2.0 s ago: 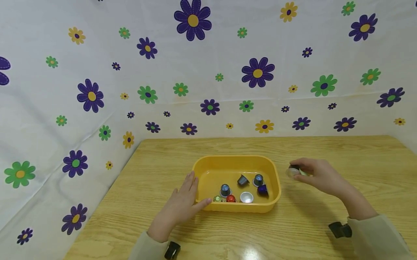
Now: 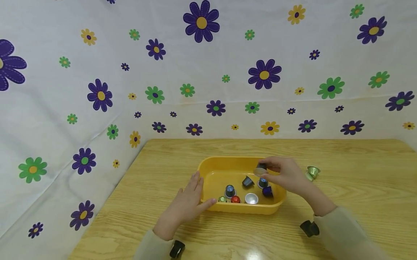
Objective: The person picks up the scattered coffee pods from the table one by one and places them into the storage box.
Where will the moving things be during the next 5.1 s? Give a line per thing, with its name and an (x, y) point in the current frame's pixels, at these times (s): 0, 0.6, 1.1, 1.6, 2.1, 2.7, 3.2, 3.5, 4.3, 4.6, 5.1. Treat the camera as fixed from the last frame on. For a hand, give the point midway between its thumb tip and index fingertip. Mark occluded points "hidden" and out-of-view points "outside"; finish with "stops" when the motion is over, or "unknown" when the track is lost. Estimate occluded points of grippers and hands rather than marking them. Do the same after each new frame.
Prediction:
dark coffee pod with silver lid: (261, 170) (238, 170) (224, 171) (217, 173) (214, 186) stops
right hand: (250, 167) (229, 167) (216, 168) (209, 169) (206, 172) (208, 174) (218, 174) (226, 172) (245, 170) (250, 170) (262, 169)

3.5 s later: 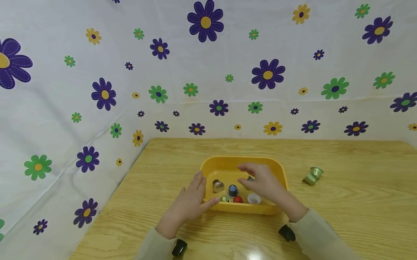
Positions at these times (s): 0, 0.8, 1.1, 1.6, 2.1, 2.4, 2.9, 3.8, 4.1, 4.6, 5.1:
right hand: (229, 172) (248, 170) (253, 170) (265, 169) (274, 167) (280, 163) (292, 158) (296, 161) (295, 163) (296, 167) (295, 171)

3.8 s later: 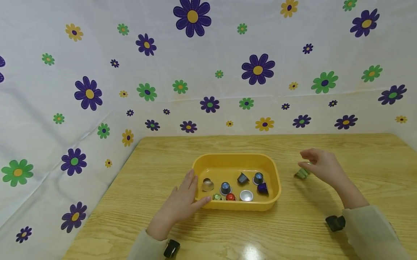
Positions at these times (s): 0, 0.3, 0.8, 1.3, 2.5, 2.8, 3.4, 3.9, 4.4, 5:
light green coffee pod: (301, 174) (301, 174) (301, 174) (301, 173) (303, 184) (303, 185) (302, 183) (300, 173) (298, 168) (297, 164)
right hand: (287, 157) (287, 159) (287, 163) (286, 167) (288, 182) (288, 183) (288, 181) (285, 171) (283, 167) (283, 163)

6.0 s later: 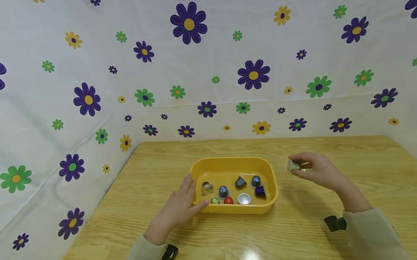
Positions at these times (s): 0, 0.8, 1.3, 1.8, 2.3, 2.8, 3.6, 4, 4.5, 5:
light green coffee pod: (293, 166) (294, 165) (294, 165) (292, 163) (284, 163) (266, 161) (236, 159) (224, 161) (219, 162) (231, 175)
right hand: (278, 163) (278, 164) (278, 163) (278, 162) (270, 161) (254, 161) (226, 159) (214, 160) (209, 161) (210, 160)

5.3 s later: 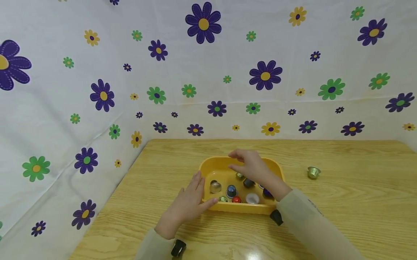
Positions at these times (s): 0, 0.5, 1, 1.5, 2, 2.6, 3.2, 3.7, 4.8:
light green coffee pod: (313, 173) (313, 173) (313, 173) (313, 173) (313, 173) (313, 173) (313, 172) (312, 174) (300, 164)
right hand: (221, 160) (230, 161) (247, 161) (268, 161) (291, 163) (298, 165) (297, 169) (296, 173) (285, 166)

